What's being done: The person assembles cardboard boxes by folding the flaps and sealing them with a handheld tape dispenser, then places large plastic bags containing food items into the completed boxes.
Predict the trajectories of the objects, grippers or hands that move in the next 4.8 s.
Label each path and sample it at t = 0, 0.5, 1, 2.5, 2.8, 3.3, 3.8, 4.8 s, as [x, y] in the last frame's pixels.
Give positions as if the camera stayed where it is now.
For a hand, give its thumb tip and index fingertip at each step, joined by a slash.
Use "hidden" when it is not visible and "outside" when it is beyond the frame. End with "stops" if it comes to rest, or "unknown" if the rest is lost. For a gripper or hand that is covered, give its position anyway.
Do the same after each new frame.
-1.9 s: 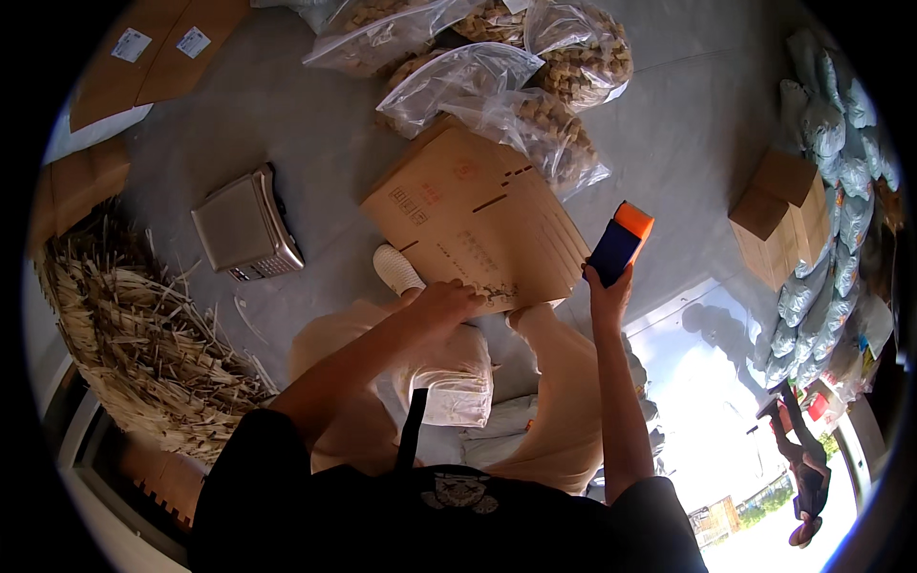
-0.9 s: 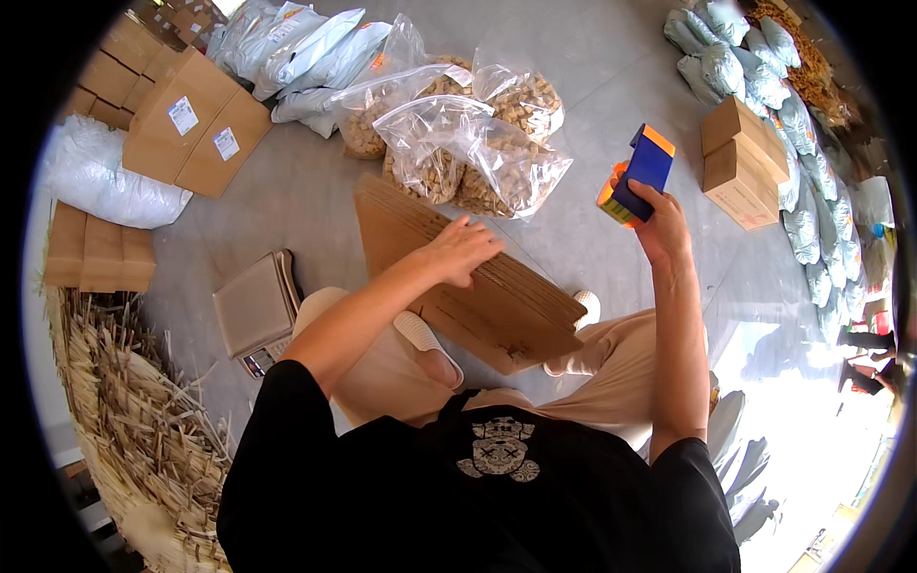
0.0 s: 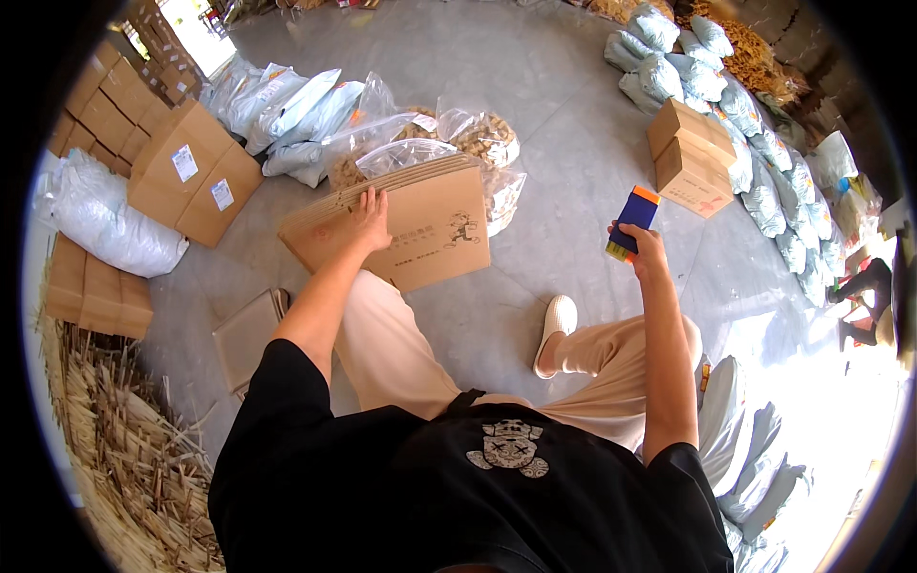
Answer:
blue and orange tape dispenser: [632, 223] [629, 208] [712, 235] [587, 333] [591, 335] [588, 328] [646, 384] [672, 290]
stack of flattened cardboard boxes: [398, 226] [438, 219] stops
brown cardboard box: hidden [427, 255] [543, 207] [546, 309] [544, 316] [536, 311] [553, 332] [572, 329]
left hand: [383, 239]/[385, 193] [397, 237]/[400, 224] [541, 179]/[555, 180] [569, 257]/[557, 233] [560, 252]/[545, 229] [519, 246]/[501, 209] [516, 270]/[550, 250] [528, 331]/[542, 299]
right hand: [623, 225]/[621, 223] [620, 208]/[615, 210] [694, 250]/[694, 243] [546, 347]/[578, 348] [559, 346]/[571, 348] [563, 346]/[587, 350] [619, 393]/[647, 380] [663, 291]/[651, 293]

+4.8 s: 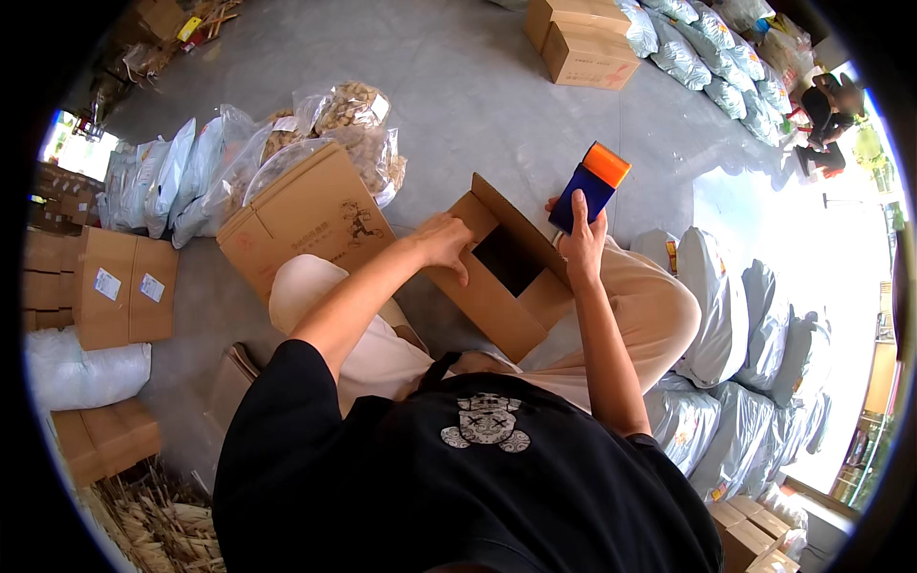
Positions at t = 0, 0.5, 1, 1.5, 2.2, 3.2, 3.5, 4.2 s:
blue and orange tape dispenser: [589, 188] [531, 258] [503, 236] [496, 271] [499, 272] [507, 260] stops
brown cardboard box: [497, 268] [487, 285] stops
left hand: [456, 285]/[461, 246] [471, 243]/[423, 191] [460, 226]/[449, 223] [461, 220]/[449, 213] [472, 234]/[476, 238] [487, 237]/[478, 230] stops
right hand: [578, 193]/[567, 199] [518, 267]/[520, 263] [512, 243]/[499, 251] [504, 275]/[502, 289] [507, 277]/[506, 289] [528, 256]/[514, 267] stops

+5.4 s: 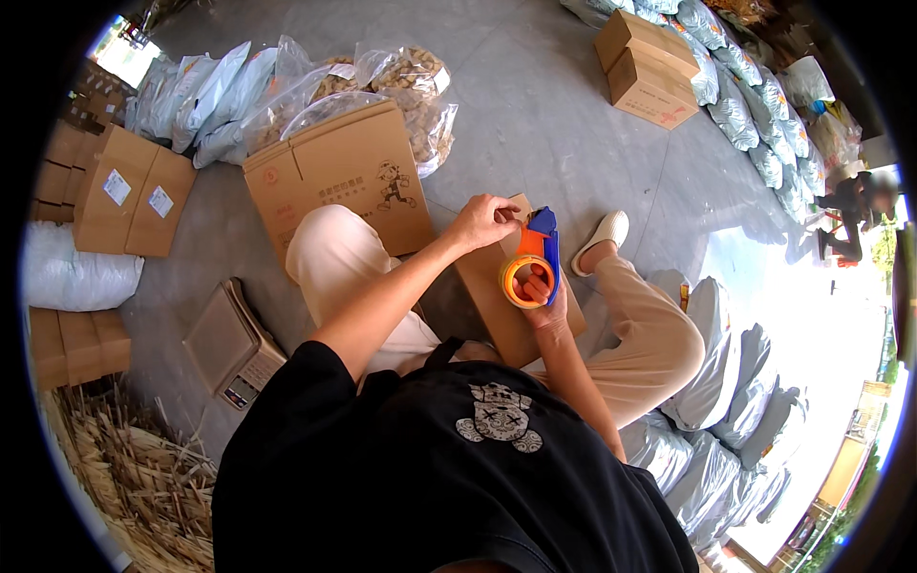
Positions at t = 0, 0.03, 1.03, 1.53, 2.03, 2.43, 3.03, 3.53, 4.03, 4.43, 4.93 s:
blue and orange tape dispenser: [534, 261] [535, 261] [530, 263] [526, 255] [518, 258] [518, 257] [511, 254] [518, 275] [521, 282] [519, 275] [553, 345]
left hand: [516, 222]/[515, 214] [518, 223]/[517, 216] [487, 170]/[481, 173] [500, 236]/[487, 205] [496, 208]/[493, 227] [508, 203]/[507, 213] [495, 204]/[494, 208] [460, 169]/[457, 174] [487, 243]/[480, 243] [493, 203]/[494, 217] [503, 216]/[477, 231]
right hand: [550, 263]/[541, 269] [550, 264]/[541, 269] [552, 260]/[539, 272] [558, 249]/[534, 266] [528, 263]/[531, 276] [527, 263]/[523, 276] [519, 263]/[518, 269] [523, 284]/[525, 295] [524, 294]/[529, 303] [523, 283]/[526, 296] [560, 353]/[560, 353]

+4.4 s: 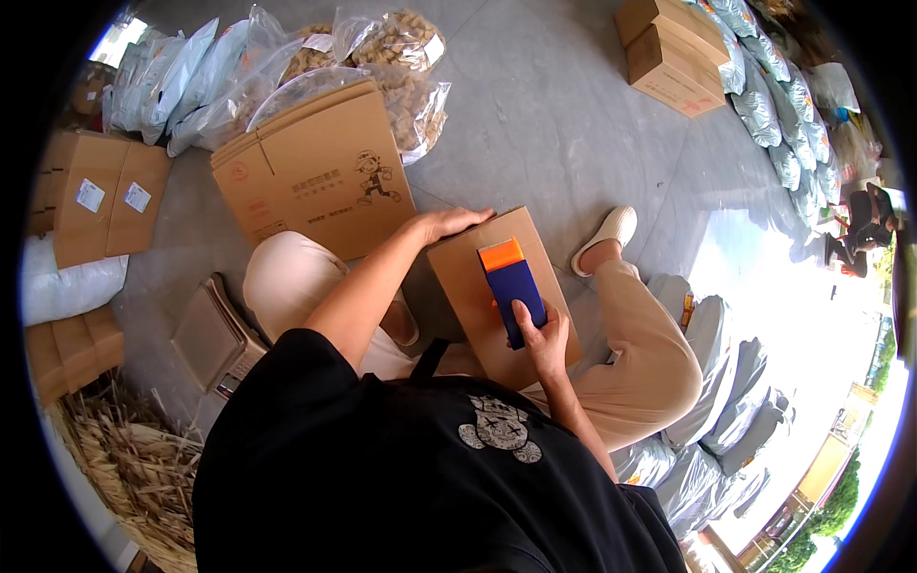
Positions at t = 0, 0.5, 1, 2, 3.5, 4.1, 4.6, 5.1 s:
blue and orange tape dispenser: [512, 291] [544, 366] [544, 355] [626, 361] [662, 226] [638, 221] [600, 262] [555, 259]
brown cardboard box: [502, 297] [515, 317] [513, 310] hidden [539, 167] [560, 162] stops
left hand: [487, 199]/[488, 210] [498, 216]/[468, 229] [498, 232]/[484, 220] unknown
right hand: [516, 303]/[518, 312] [550, 377]/[551, 372] [552, 364]/[571, 348] [635, 372]/[632, 367] [638, 230]/[640, 229] [619, 224]/[624, 227] [580, 281]/[586, 271] [539, 282]/[534, 274]

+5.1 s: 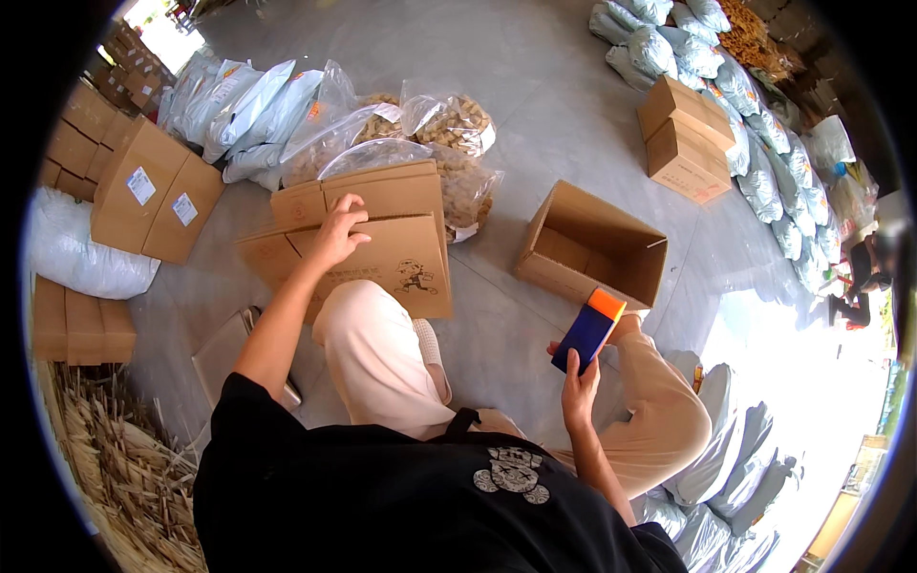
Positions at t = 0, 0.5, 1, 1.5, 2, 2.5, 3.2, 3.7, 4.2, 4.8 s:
blue and orange tape dispenser: [589, 331] [623, 344] [572, 384] [573, 382] [645, 391] [574, 385] [561, 350] [563, 347] [637, 332] [600, 360]
brown cardboard box: [370, 264] [501, 299] [511, 319] [526, 347] [548, 347] [550, 370] [543, 363] [550, 364] [546, 366] [538, 371]
left hand: [367, 234]/[364, 220] [528, 376]/[526, 380] [542, 423]/[538, 411] [516, 276]/[498, 233] [470, 286]/[495, 253] [487, 310]/[516, 277] [507, 299]/[513, 283] [473, 379]/[493, 337] [509, 353]/[513, 284] [531, 326]/[515, 295]
right hand: [574, 350]/[570, 344] [605, 372]/[610, 353] [541, 428]/[565, 385] [545, 421]/[569, 385] [618, 395]/[625, 398] [551, 410]/[575, 397] [537, 368]/[558, 362] [540, 370]/[559, 362] [626, 346]/[630, 334] [585, 369]/[581, 360]

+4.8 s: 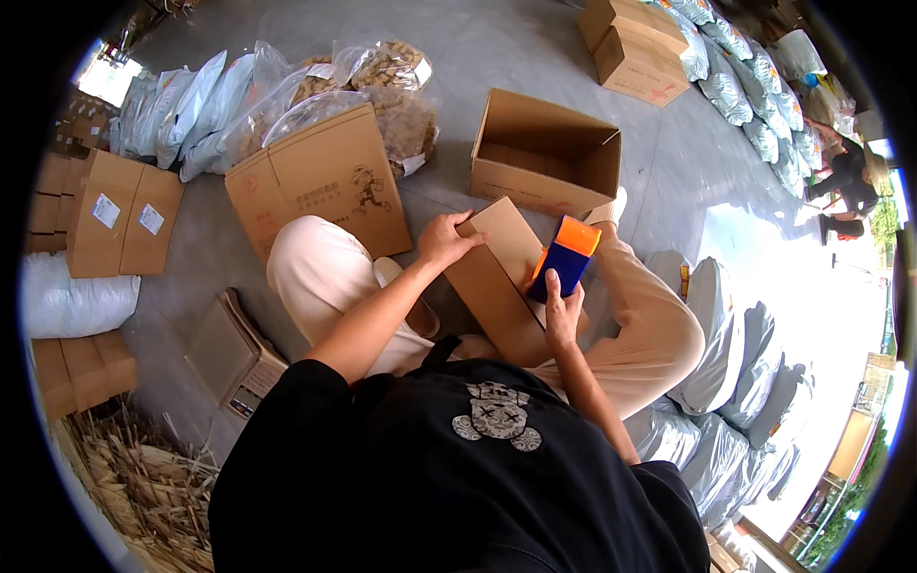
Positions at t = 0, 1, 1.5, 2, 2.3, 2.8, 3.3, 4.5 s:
blue and orange tape dispenser: [565, 259] [514, 275] [513, 275] [511, 272] [516, 292] [514, 300] [551, 340] [519, 260]
brown cardboard box: [504, 284] [511, 290] [507, 286] [507, 286] [507, 286] [505, 286] [517, 280] [500, 230]
left hand: [488, 238]/[469, 213] [480, 228]/[483, 227] [487, 220]/[496, 245] [465, 195]/[462, 198] [445, 184]/[442, 186] [462, 239]/[451, 242] [487, 222]/[474, 237] [452, 211]/[420, 169]
right hand: [549, 269]/[545, 263] [517, 281]/[515, 288] [515, 285]/[515, 290] [519, 279]/[521, 284] [523, 303]/[529, 307] [522, 311]/[528, 314] [558, 348]/[565, 347] [532, 273]/[534, 276]

